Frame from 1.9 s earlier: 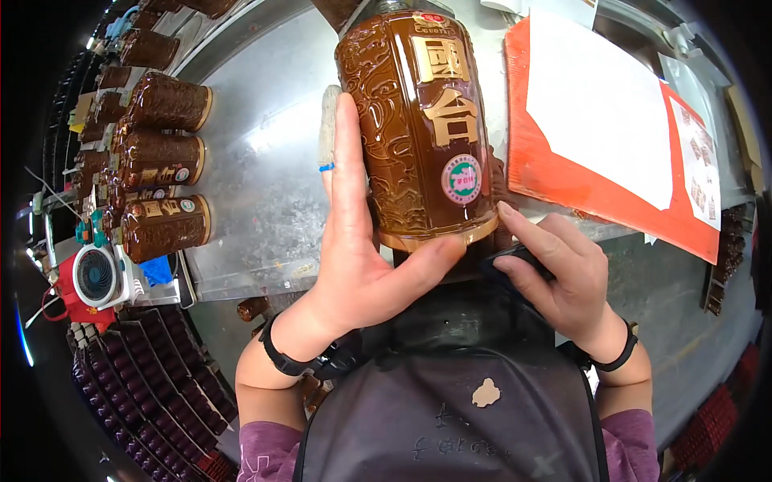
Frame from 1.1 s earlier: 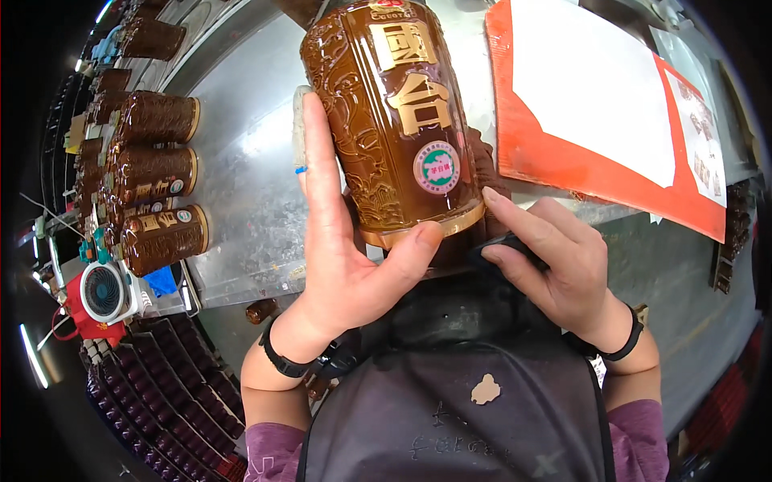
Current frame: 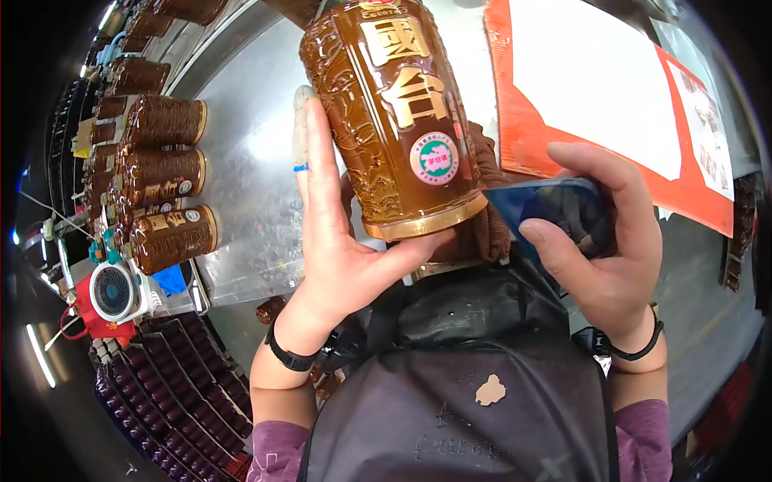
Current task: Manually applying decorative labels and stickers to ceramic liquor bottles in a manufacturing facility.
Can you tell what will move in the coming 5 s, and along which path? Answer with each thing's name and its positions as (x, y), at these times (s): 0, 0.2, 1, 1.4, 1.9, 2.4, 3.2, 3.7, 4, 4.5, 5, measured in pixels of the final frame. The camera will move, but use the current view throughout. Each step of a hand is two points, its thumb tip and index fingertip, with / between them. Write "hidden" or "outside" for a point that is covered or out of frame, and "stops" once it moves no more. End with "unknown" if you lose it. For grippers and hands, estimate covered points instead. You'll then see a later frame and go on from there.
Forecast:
blue plastic scraper card: (555, 221) (528, 235) (575, 246) (492, 356) (475, 362) (531, 292) (506, 218) (542, 229) (531, 230) (550, 174) (477, 127)
left hand: (433, 234)/(311, 109) (416, 207)/(312, 103) (420, 206)/(380, 120) (424, 202)/(372, 123) (427, 201)/(374, 122) (420, 201)/(362, 119) (424, 223)/(370, 131) (427, 244)/(380, 153) (438, 224)/(374, 139) (436, 227)/(372, 143) (430, 236)/(363, 171)
right hand: (534, 226)/(550, 151) (515, 238)/(517, 205) (551, 256)/(593, 173) (478, 376)/(508, 306) (439, 399)/(478, 335) (528, 316)/(567, 207) (501, 218)/(504, 143) (489, 208)/(511, 186) (476, 214)/(510, 192) (482, 124)/(502, 136) (463, 133)/(437, 101)

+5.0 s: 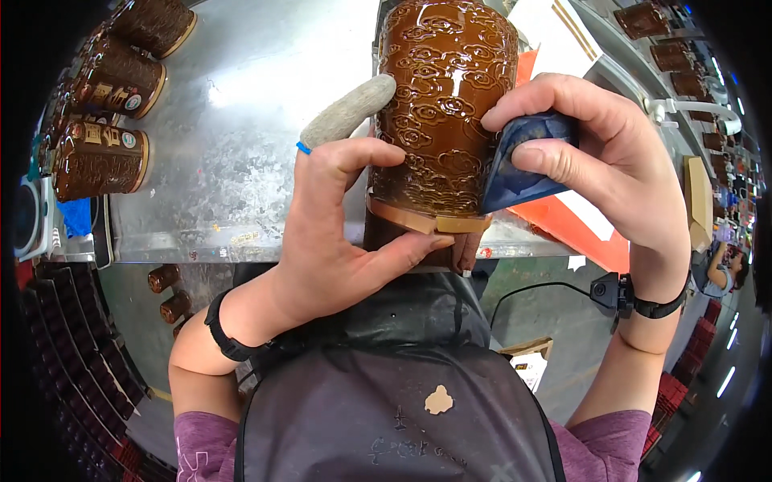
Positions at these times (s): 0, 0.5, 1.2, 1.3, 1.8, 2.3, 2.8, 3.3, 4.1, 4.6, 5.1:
blue plastic scraper card: (527, 160) (524, 161) (489, 164) (490, 158) (555, 157) (552, 221) (496, 275) (494, 271) (501, 268) (511, 268) (499, 269)
left hand: (407, 235)/(385, 150) (413, 240)/(387, 149) (437, 235)/(411, 133) (452, 237)/(423, 126) (443, 208)/(428, 114) (439, 228)/(403, 113) (415, 224)/(393, 131) (418, 217)/(394, 126) (423, 222)/(388, 119) (399, 240)/(413, 214) (391, 236)/(428, 233)
right hand: (519, 160)/(497, 123) (511, 158)/(491, 130) (480, 163)/(456, 136) (479, 159)/(451, 127) (567, 133)/(547, 103) (570, 181)/(543, 169) (478, 241)/(496, 231) (475, 234)/(498, 228) (497, 223)/(504, 212) (510, 266)/(540, 215) (498, 268)/(528, 217)

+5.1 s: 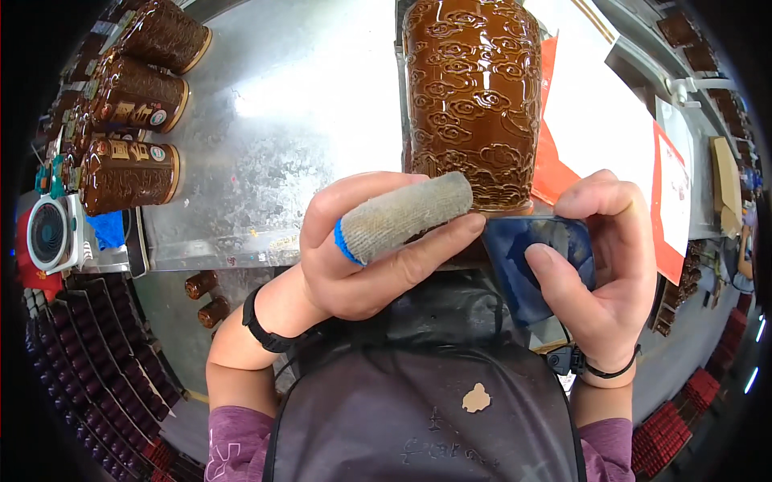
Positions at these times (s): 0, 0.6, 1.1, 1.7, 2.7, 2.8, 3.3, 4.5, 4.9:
brown embossed ceramic liquor bottle: (472, 106) (470, 110) (466, 108) (462, 100) (464, 97) (458, 94) (468, 104) (478, 109) (481, 110)
blue plastic scraper card: (538, 263) (562, 253) (567, 226) (532, 239) hidden hidden (536, 215) (547, 231) (548, 234)
left hand: (429, 233)/(466, 229) (430, 234)/(466, 230) (416, 250)/(454, 249) (444, 254)/(494, 257) (419, 244)/(481, 246) (448, 246)/(504, 241) (471, 207)/(516, 99) (483, 185)/(520, 112) (488, 193)/(524, 111)
right hand: (537, 261)/(564, 207) (561, 245)/(591, 198) (579, 207)/(589, 172) (540, 187)/(520, 188) (508, 217)/(515, 176) (510, 218)/(519, 187) (544, 221)/(545, 174) (556, 255)/(547, 226) (558, 265)/(543, 234)

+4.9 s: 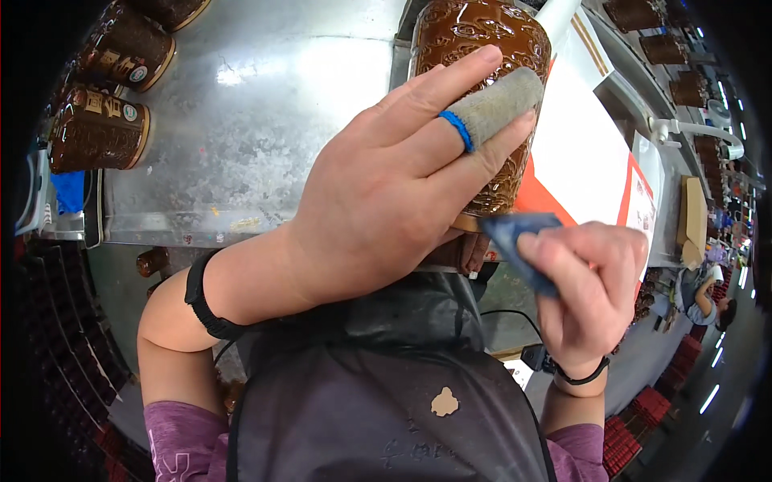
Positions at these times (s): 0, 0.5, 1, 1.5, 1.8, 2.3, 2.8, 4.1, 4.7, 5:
blue plastic scraper card: (525, 245) (566, 229) (546, 243) (539, 237) (529, 246) (533, 244) (506, 242) (506, 253) (527, 258) (515, 249)
left hand: (468, 197)/(522, 123) (470, 207)/(511, 116) (443, 196)/(461, 94) (438, 187)/(491, 92) (415, 185)/(465, 90) (440, 185)/(506, 99) (447, 183)/(510, 103) (425, 194)/(449, 88) (429, 191)/(451, 84) (437, 178)/(499, 97)
right hand: (529, 275)/(523, 244) (558, 231)/(573, 210) (542, 238)/(546, 223) (536, 234)/(542, 220) (521, 243)/(532, 223) (522, 241)/(535, 221) (496, 296)/(480, 270) (512, 284)/(506, 262) (520, 286)/(521, 260) (516, 281)/(509, 254)

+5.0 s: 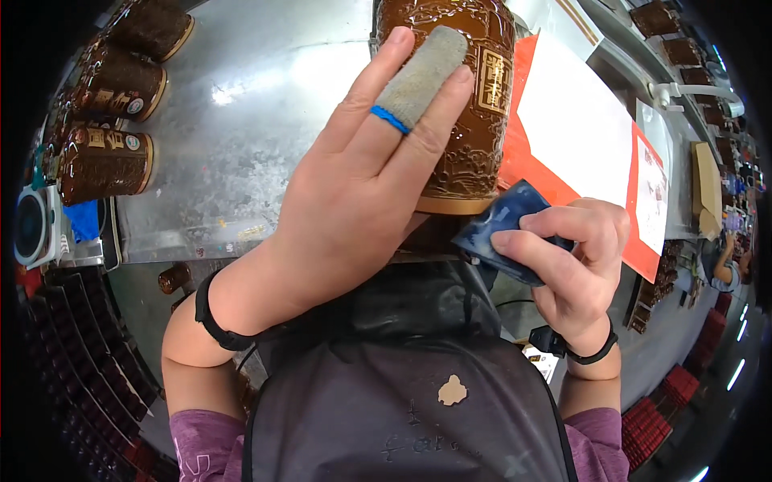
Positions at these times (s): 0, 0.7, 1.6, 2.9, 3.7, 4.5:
left hand: (425, 169)/(465, 78) (432, 179)/(467, 83) (430, 187)/(485, 88) (414, 177)/(450, 81) (424, 180)/(489, 99) (430, 174)/(466, 94)
right hand: (516, 265)/(503, 237) (516, 262)/(506, 235) (514, 259)/(502, 232) (516, 252)/(506, 234) (510, 244)/(499, 225) (503, 265)/(494, 235)

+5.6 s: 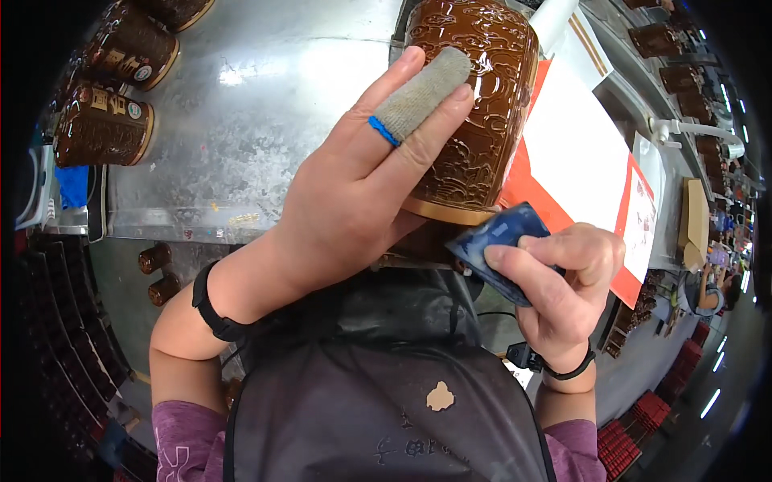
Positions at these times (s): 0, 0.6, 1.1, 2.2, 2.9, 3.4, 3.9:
brown embossed ceramic liquor bottle: (467, 111) (466, 109) (462, 114) (452, 104) stops
blue plastic scraper card: (503, 251) (497, 248) (529, 238) (537, 147) (533, 122) (539, 124) (539, 133)
left hand: (435, 184)/(468, 92) (424, 183)/(461, 92) (422, 181)/(439, 84) (348, 233)/(376, 230) (357, 217)/(399, 219) (355, 218)/(397, 221) (358, 217)/(394, 227)
right hand: (500, 278)/(494, 252) (500, 270)/(489, 254) (521, 229)/(526, 215) (511, 72)/(492, 99) (500, 56)/(487, 85) (510, 56)/(477, 86) (500, 65)/(461, 81)

